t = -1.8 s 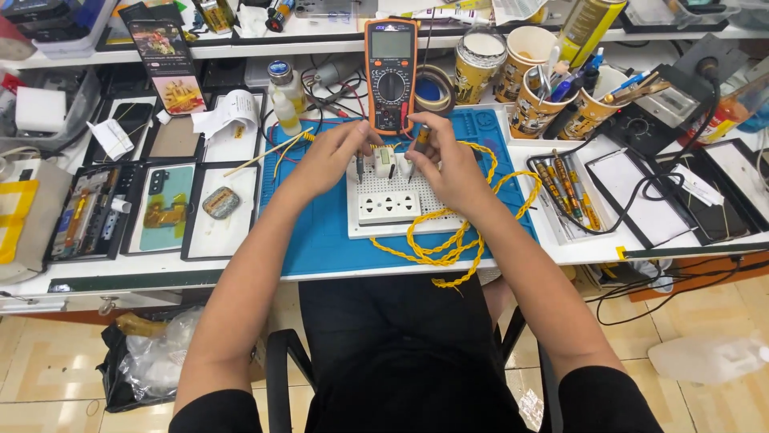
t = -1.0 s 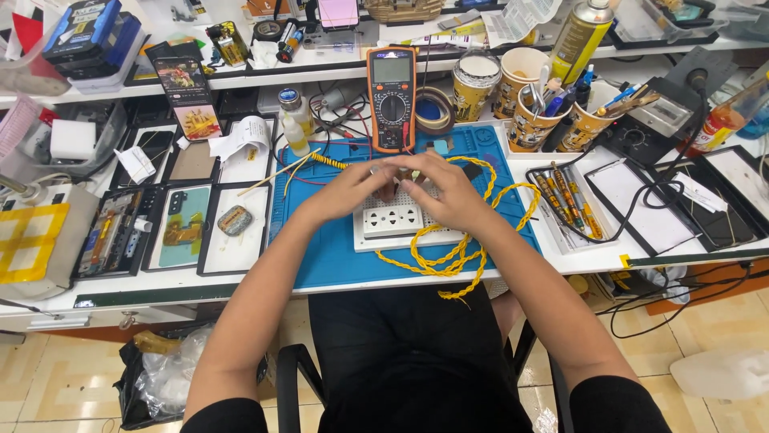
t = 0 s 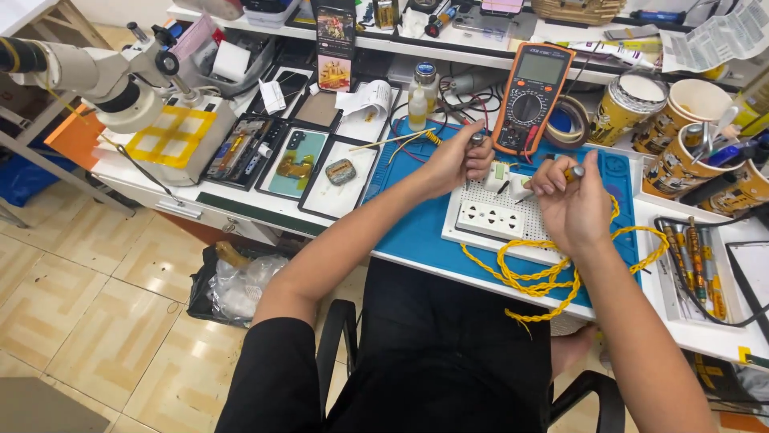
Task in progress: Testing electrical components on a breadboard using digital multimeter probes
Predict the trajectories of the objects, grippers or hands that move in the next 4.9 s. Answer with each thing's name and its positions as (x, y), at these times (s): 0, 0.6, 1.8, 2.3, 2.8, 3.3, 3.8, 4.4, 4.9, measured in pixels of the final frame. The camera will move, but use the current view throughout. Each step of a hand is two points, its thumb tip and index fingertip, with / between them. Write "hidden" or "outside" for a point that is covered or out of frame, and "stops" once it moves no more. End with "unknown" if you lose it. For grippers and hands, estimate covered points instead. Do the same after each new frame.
precision screwdriver with silver cap: (472, 156) (487, 162) (492, 167) (483, 163) (482, 157) (486, 158) (488, 164) (487, 163) (491, 169)
orange-handled precision screwdriver: (555, 183) (540, 167) (548, 175) (545, 176) (538, 169) stops
left hand: (480, 116)/(471, 154) (491, 137)/(472, 161) (507, 200)/(495, 174) (498, 169)/(504, 161) (491, 174)/(502, 134) (495, 166)/(512, 125) (502, 154)/(518, 137) (496, 159)/(474, 134) (498, 177)/(509, 154)
right hand: (598, 154)/(565, 188) (520, 169)/(542, 154) (517, 180)/(545, 170) (527, 181)/(534, 162) (516, 183)/(530, 146) (520, 177)/(545, 127) (528, 172)/(536, 137) (528, 173)/(565, 164) (522, 178)/(556, 137)

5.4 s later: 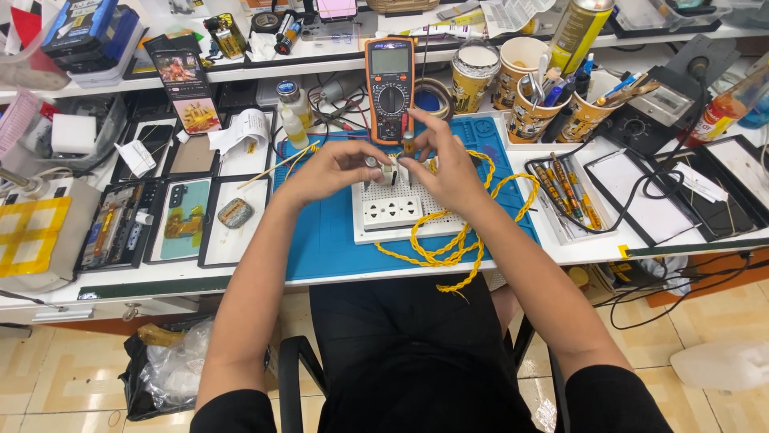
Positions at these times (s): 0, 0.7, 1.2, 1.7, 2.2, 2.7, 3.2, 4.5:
left hand: (382, 175)/(392, 160) (358, 127)/(369, 125) (357, 123)/(362, 162) (390, 182)/(370, 159) (380, 169)/(388, 158) (379, 169)/(383, 149) (379, 181)/(381, 134) (374, 166)/(382, 159)
right hand: (405, 161)/(414, 112) (397, 171)/(391, 131) (401, 164)/(388, 171) (389, 191)/(406, 166) (400, 173)/(389, 154) (404, 159)/(410, 117) (406, 161)/(415, 119) (404, 166)/(399, 139)

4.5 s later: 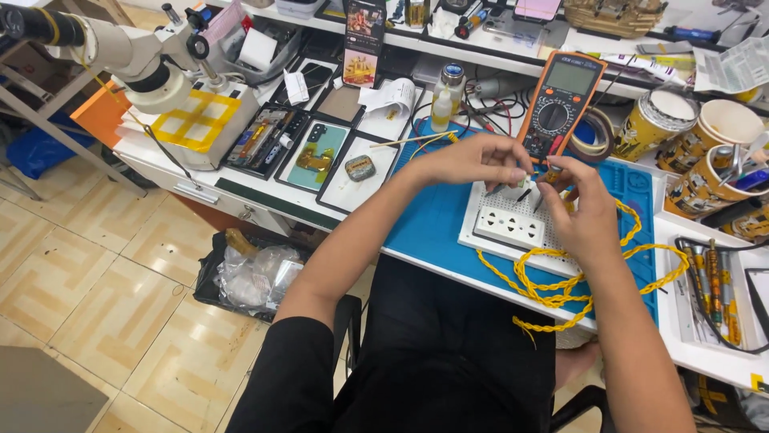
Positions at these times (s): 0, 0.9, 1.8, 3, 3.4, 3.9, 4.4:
precision screwdriver with silver cap: (502, 176) (500, 170) (509, 174) (504, 176) (504, 171) (508, 168) (514, 165)
orange-handled precision screwdriver: (553, 185) (564, 183) (559, 182) (565, 180) (564, 177) (571, 181) (583, 175)
left hand: (525, 177)/(532, 172) (518, 170)/(500, 142) (518, 178)/(515, 146) (518, 190)/(537, 136) (519, 169)/(539, 134) (518, 168)/(536, 141) (525, 160)/(535, 143)
right hand: (545, 187)/(556, 159) (554, 183)/(586, 181) (550, 185)/(585, 160) (550, 187)/(590, 147) (551, 182)/(587, 142) (559, 177)/(609, 140) (569, 174)/(607, 144)

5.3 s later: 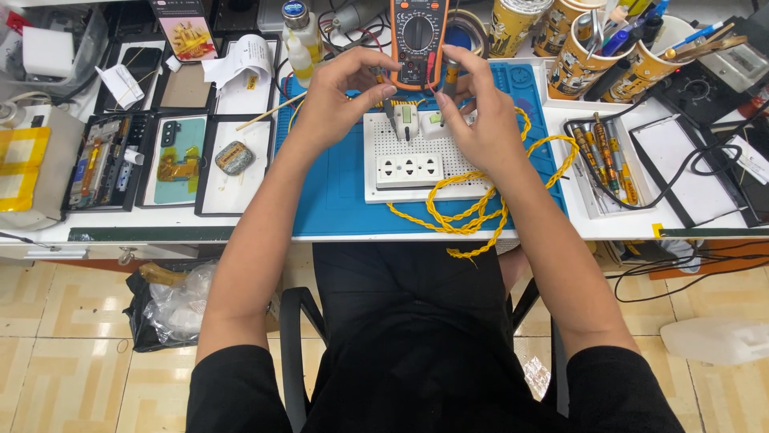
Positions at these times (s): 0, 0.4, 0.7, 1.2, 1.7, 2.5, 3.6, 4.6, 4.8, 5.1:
precision screwdriver with silver cap: (387, 106) (389, 111) (358, 60) (381, 81) (389, 78) (411, 91) (392, 87) (393, 84) stops
left hand: (394, 87)/(397, 69) (398, 99)/(404, 79) (366, 53)/(366, 32) (392, 77)/(398, 44) (402, 87)/(398, 32) (413, 112)/(417, 78) (402, 112)/(401, 72) (401, 106)/(396, 70) (401, 108)/(397, 69) (398, 104)/(403, 65)

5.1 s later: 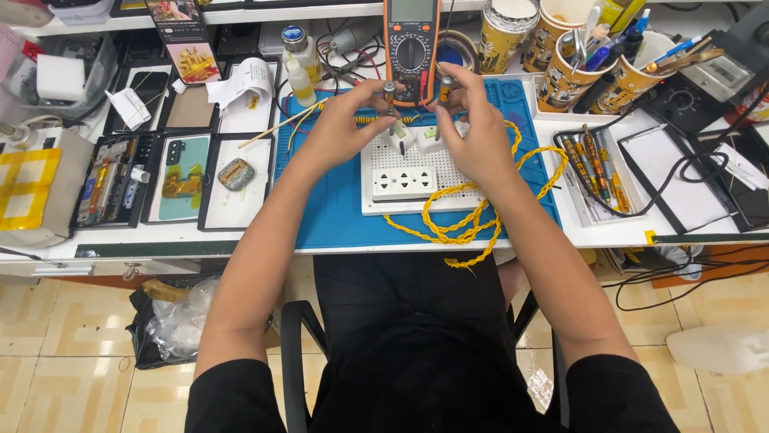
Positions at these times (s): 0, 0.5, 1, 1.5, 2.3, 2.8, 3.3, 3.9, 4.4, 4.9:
orange-handled precision screwdriver: (443, 99) (444, 102) (445, 104) (442, 108) (463, 86) (459, 84) (458, 77) (462, 81) (463, 80) (449, 87)
left hand: (393, 121)/(397, 84) (401, 125)/(401, 90) (399, 121)/(398, 90) (400, 120)/(393, 73) (398, 114)/(394, 108) stops
right hand: (437, 110)/(443, 67) (426, 114)/(444, 67) (434, 113)/(448, 65) (443, 105)/(450, 63) (445, 95)/(458, 60) (442, 92)/(461, 53) (445, 88)/(459, 45) (446, 89)/(465, 51) (446, 89)/(466, 50) (436, 100)/(450, 58)

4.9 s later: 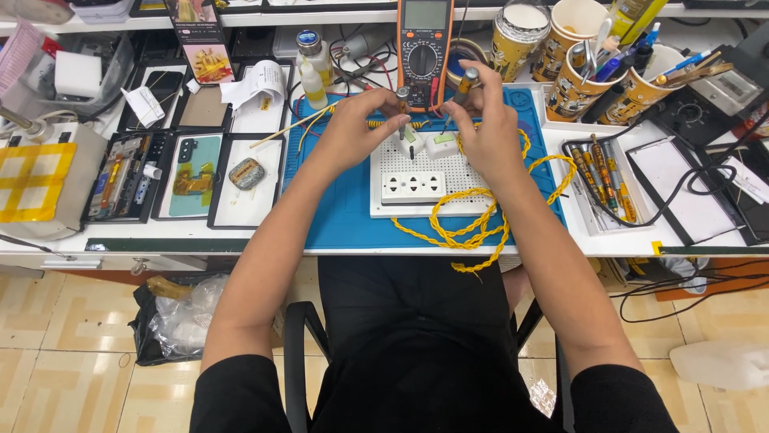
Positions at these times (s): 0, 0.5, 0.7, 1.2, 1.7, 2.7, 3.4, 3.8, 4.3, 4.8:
orange-handled precision screwdriver: (461, 93) (464, 99) (455, 109) stops
thin red-handled screwdriver: hidden hidden hidden hidden hidden hidden hidden hidden (612, 169) (630, 162)
left hand: (408, 120)/(400, 113) (406, 119)/(401, 91) (409, 128)/(415, 88) (410, 127)/(421, 90) (412, 122)/(416, 80) (405, 116)/(407, 93) (401, 111)/(372, 101) (402, 114)/(392, 88) (404, 113)/(401, 89) (406, 110)/(402, 89)
right hand: (448, 105)/(464, 64) (451, 109)/(470, 64) (443, 116)/(455, 87) (451, 114)/(457, 80) (459, 113)/(452, 87) (457, 110)/(492, 101) (455, 113)/(494, 103) (660, 115)/(661, 99) (614, 162)/(614, 158) (651, 142)/(661, 134)

